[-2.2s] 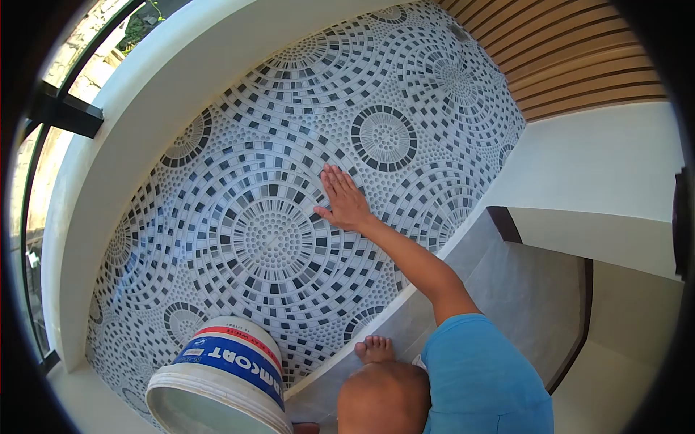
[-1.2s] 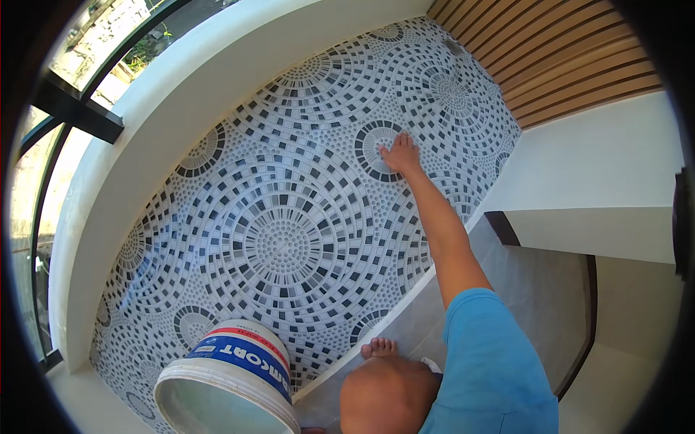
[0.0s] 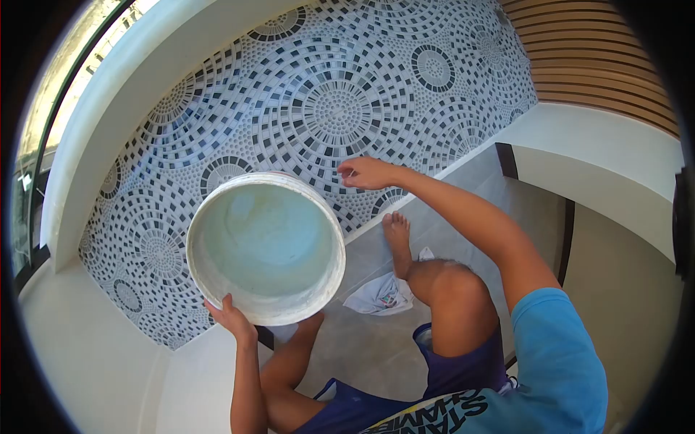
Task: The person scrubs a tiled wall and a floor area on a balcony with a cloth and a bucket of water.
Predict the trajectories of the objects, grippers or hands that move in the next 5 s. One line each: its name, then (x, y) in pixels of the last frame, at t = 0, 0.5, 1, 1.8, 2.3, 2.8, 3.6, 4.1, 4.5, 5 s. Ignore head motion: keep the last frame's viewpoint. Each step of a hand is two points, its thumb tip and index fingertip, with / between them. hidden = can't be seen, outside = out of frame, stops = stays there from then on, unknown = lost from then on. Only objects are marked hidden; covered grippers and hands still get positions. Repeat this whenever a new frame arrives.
white plastic bucket with blue and red label: (266, 248) (271, 246) (307, 211) (307, 194) (320, 169) (286, 195) (276, 221) (284, 221) (305, 210) (428, 146)
left hand: (224, 294)/(211, 285) (225, 291)/(216, 269) (257, 276)/(242, 258) (258, 257)/(237, 248) (268, 213)/(242, 211) (234, 258)/(223, 243) (234, 282)/(225, 265) (240, 283)/(228, 266) (263, 277)/(247, 261) (410, 168)/(375, 159)
right hand: (346, 185)/(344, 175) (319, 291)/(328, 265) (371, 252)/(363, 231) (379, 225)/(365, 214) (390, 193)/(373, 193) (358, 226)/(353, 219) (348, 248)/(348, 238) (357, 253)/(353, 237) (374, 243)/(364, 226) (476, 188)/(454, 186)

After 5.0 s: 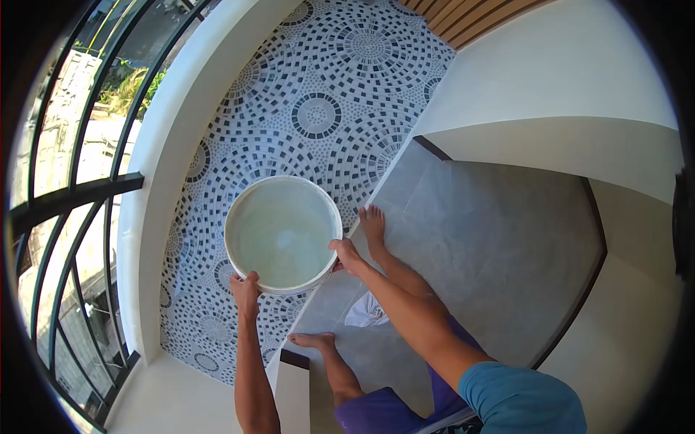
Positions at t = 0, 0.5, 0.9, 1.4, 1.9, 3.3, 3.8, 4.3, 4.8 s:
white plastic bucket with blue and red label: (283, 234) (330, 135) (333, 110) (299, 152) (314, 171) (313, 155) stops
left hand: (254, 274)/(246, 271) (297, 117)/(300, 136) (301, 119)/(300, 122) (273, 181)/(272, 180) (282, 219)/(277, 215) (458, 412)/(457, 409) (424, 422)/(423, 419) (416, 425)/(414, 421) (439, 420)/(437, 415)
right hand: (329, 245)/(325, 243) (386, 136)/(377, 147) (390, 118)/(382, 125) (355, 157)/(355, 155) (357, 173)/(356, 169) (420, 352)/(415, 339) (375, 389)/(372, 375) (416, 372)/(414, 358) (376, 402)/(374, 390)

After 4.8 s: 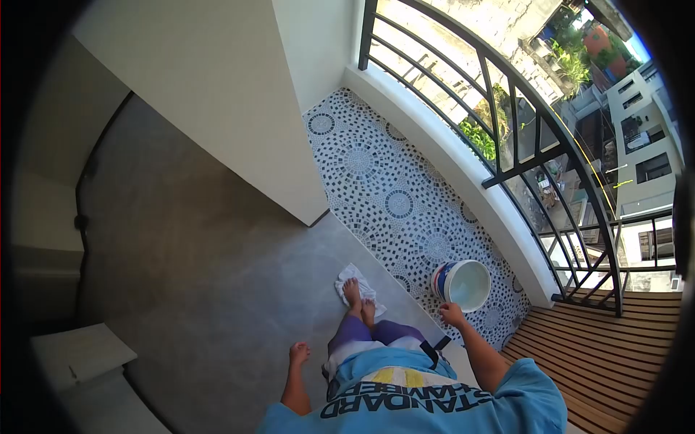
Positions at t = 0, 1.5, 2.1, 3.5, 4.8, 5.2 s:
white cloth with colorful print: (356, 290) (356, 290) (343, 298) (373, 238) (320, 249) (316, 250)
left hand: (306, 344)/(305, 342) (351, 305)/(351, 304) (348, 296)/(344, 294) (340, 279)/(339, 278) (335, 278)/(335, 277) (335, 277)/(335, 275)
right hand: (441, 311)/(440, 309) (360, 297)/(362, 289) (358, 299)/(358, 293) (361, 236)/(377, 232) (321, 250)/(330, 238) (319, 254)/(316, 242)

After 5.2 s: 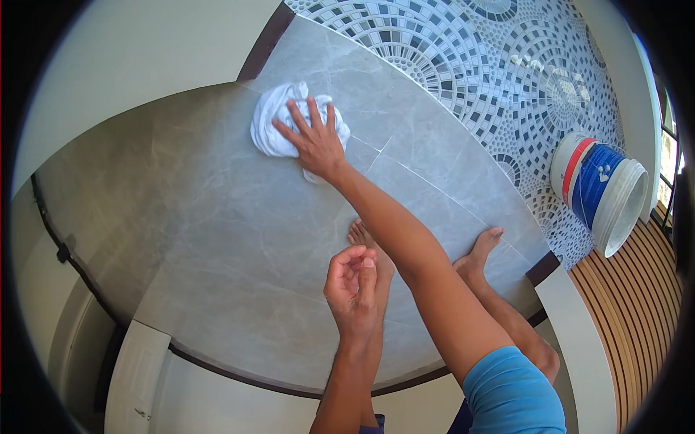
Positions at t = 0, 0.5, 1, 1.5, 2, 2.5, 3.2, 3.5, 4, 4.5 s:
white cloth with colorful print: (293, 125) (360, 85) (547, 193) (543, 232) (578, 392) (587, 412) (546, 392) (553, 417) outside (511, 413)
left hand: (366, 260)/(365, 249) (359, 269)/(356, 260) (417, 293)/(415, 284) (434, 296)/(430, 287) (519, 359)/(551, 333) outside/(550, 412) outside outside outside (494, 428)/(500, 396)
right hand: (298, 143)/(276, 118) (353, 107)/(358, 70) (532, 214)/(550, 196) (549, 269)/(561, 247) (570, 415)/(584, 411) (605, 395)/(634, 357) (566, 384)/(560, 380) (571, 403)/(574, 387) (583, 402)/(584, 398) outside/(546, 433)

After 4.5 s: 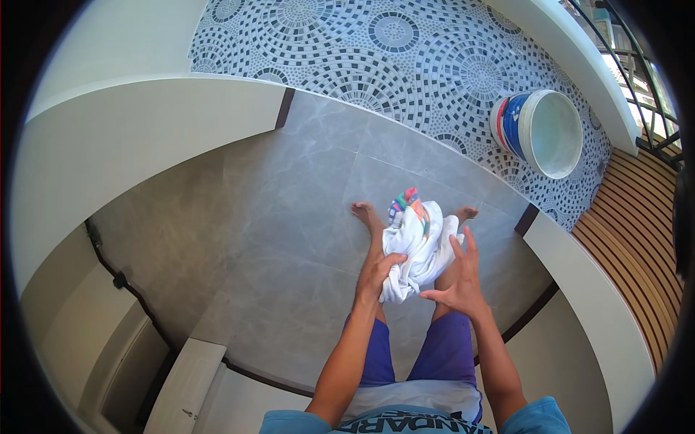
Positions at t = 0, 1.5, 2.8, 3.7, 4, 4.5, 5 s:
white cloth with colorful print: (416, 246) (390, 111) (379, 119) (304, 110) (325, 115) (337, 122) (335, 116)
left hand: (404, 254)/(411, 241) (397, 212)/(395, 208) (375, 195)/(375, 193) (347, 181)/(345, 177) (350, 192)/(349, 189) (348, 192)/(347, 187) (359, 197)/(358, 193)
right hand: (420, 291)/(437, 248) (388, 112)/(399, 101) (382, 130)/(400, 116) (298, 118)/(295, 106) (329, 132)/(326, 114) (338, 136)/(340, 119) (335, 131)/(332, 115)

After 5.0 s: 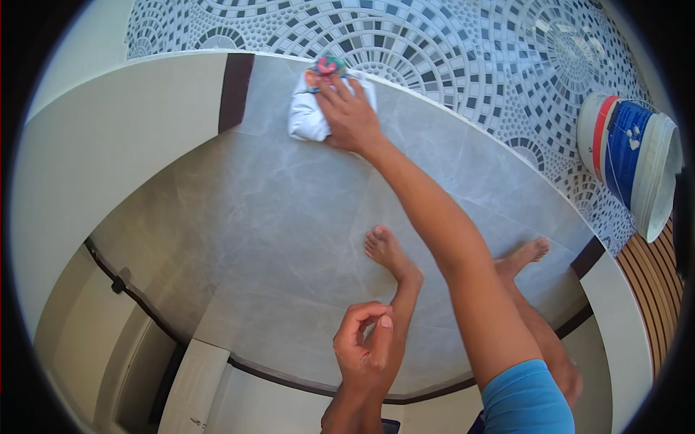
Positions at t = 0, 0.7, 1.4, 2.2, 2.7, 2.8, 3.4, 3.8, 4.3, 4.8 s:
white cloth with colorful print: (328, 102) (483, 178) (549, 220) (536, 251) (536, 251) (536, 251) (536, 251) (536, 251) (536, 251) hidden
left hand: (385, 317)/(382, 309) (451, 324)/(448, 315) (471, 325)/(467, 315) outside outside outside unknown
right hand: (331, 129)/(324, 97) (459, 196)/(488, 166) (522, 224)/(553, 214) (552, 388)/(554, 377) (607, 377)/(604, 367) (613, 380)/(611, 371) (610, 412)/(606, 410) unknown

